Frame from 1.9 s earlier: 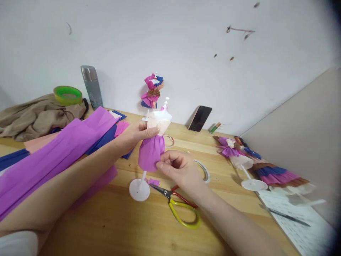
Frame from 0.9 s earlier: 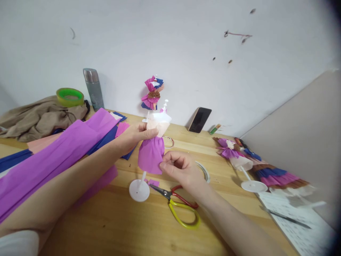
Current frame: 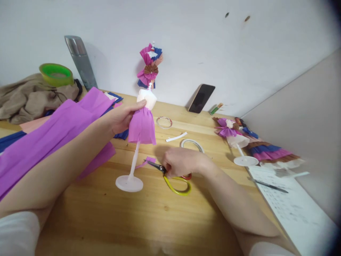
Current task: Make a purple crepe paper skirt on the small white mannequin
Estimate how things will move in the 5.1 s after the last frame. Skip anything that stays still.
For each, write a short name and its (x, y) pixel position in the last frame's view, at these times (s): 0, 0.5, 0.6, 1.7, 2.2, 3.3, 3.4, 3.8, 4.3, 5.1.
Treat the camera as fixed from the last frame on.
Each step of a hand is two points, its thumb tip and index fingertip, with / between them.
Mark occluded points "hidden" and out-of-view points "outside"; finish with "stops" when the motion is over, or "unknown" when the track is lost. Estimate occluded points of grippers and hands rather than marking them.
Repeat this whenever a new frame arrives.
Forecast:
small white mannequin with purple skirt: (141, 132) (135, 137) (134, 138) (129, 156) stops
white double-sided tape roll: (192, 147) (192, 147) (192, 147) (191, 149) (184, 134) (178, 115) (176, 115) (171, 112) (156, 118) (166, 134)
small purple paper scrap: (151, 160) (147, 165) stops
left hand: (144, 104)/(146, 110) (135, 110)/(136, 118) (135, 112)/(135, 118) (140, 132)/(137, 132) (149, 144)/(150, 148) (160, 150)/(153, 156) (161, 147)/(154, 153) (155, 139)/(152, 145) (152, 142)/(145, 151) (152, 150)/(141, 156)
right hand: (169, 179)/(174, 181) (145, 164)/(149, 168) (146, 164)/(149, 168) (186, 158)/(190, 158) (190, 141)/(187, 145) (197, 115)/(194, 116) (196, 117)/(192, 117) (189, 132)/(183, 131) (178, 128)/(175, 113) (165, 142)/(158, 135)

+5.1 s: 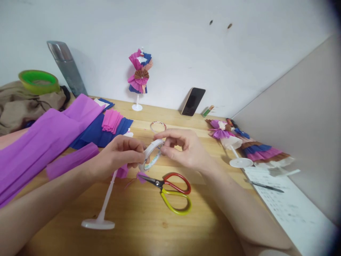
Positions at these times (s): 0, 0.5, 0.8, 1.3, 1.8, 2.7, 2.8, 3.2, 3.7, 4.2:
white double-sided tape roll: (152, 154) (152, 152) (152, 153) (151, 152) (151, 151) (150, 151) (150, 151) (151, 150) (152, 150) (145, 135)
left hand: (144, 162)/(132, 170) (140, 157)/(133, 166) (140, 157)/(133, 167) (139, 157)/(133, 166) (139, 155)/(133, 164) (142, 155)/(136, 163) (142, 157)/(137, 163) (143, 159)/(138, 167) (143, 168)/(135, 177) (129, 151)/(123, 159)
right hand: (158, 151)/(150, 144) (162, 141)/(158, 139) (168, 141)/(165, 146) (161, 141)/(161, 145) (163, 138)/(170, 150) (156, 161)/(154, 168) (152, 159)/(153, 167) (164, 148)/(167, 159) (155, 151)/(157, 154) (174, 145)/(177, 150)

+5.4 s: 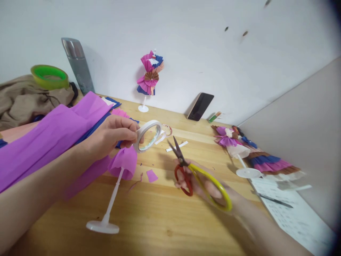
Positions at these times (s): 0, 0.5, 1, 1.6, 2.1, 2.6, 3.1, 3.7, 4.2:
white double-sided tape roll: (148, 136) (156, 148) (147, 132) (151, 139) (155, 149) (156, 153) (147, 124) (148, 130) (152, 135)
scissors with red and yellow handles: (186, 166) (178, 161) (189, 181) (180, 187) (184, 186) (184, 186) (183, 187) (191, 177) (178, 163)
short white tape offcut: hidden hidden hidden hidden hidden hidden (169, 149) (163, 154) (157, 152)
left hand: (132, 140)/(125, 148) (137, 156)/(128, 163) (129, 136)/(128, 143) (123, 133)/(119, 142) (131, 143)/(128, 150) (133, 142)/(130, 150) (128, 126)/(128, 130) (130, 129)/(129, 133) (136, 138)/(135, 142)
right hand: (192, 183)/(173, 173) (178, 165)/(170, 177) (192, 192)/(183, 188) (180, 192)/(176, 194) (176, 164)/(169, 150) (175, 160)/(171, 166) (189, 192)/(181, 184) (204, 196)/(182, 172) (180, 173)/(170, 161)

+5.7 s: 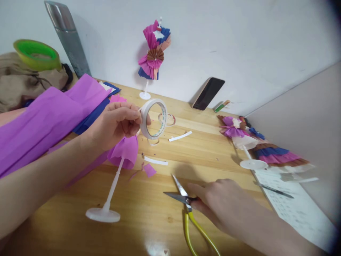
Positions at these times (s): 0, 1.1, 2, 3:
small purple paper scrap: (149, 170) (143, 171) (156, 141) hidden
thin purple paper sliver: (137, 172) (134, 173) (151, 144) hidden

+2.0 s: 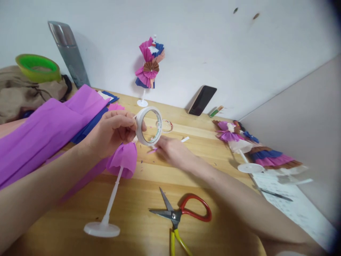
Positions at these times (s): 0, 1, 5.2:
white double-sided tape roll: (149, 126) (153, 130) (181, 157)
white tape backing strip: (184, 139) (175, 147) hidden
left hand: (131, 125)/(130, 131) (134, 129)/(133, 135) (167, 156)/(163, 160)
right hand: (158, 151)/(156, 152) (173, 152)/(172, 154) outside/(220, 246)

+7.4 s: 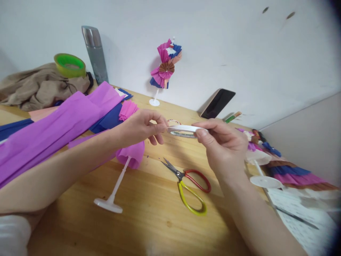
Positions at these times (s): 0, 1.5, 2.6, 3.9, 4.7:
white double-sided tape roll: (185, 131) (169, 127) (178, 134) (165, 117) (181, 142)
scissors with red and yellow handles: (183, 178) (200, 165) (196, 159) (181, 166) (178, 172)
left hand: (165, 131)/(160, 136) (160, 129)/(159, 134) (168, 140)/(165, 145) (156, 122)/(156, 127) (166, 146)/(161, 152)
right hand: (194, 133)/(192, 132) (214, 180)/(181, 165) (205, 165)/(177, 165) (168, 179)/(172, 179) (190, 158)/(187, 147)

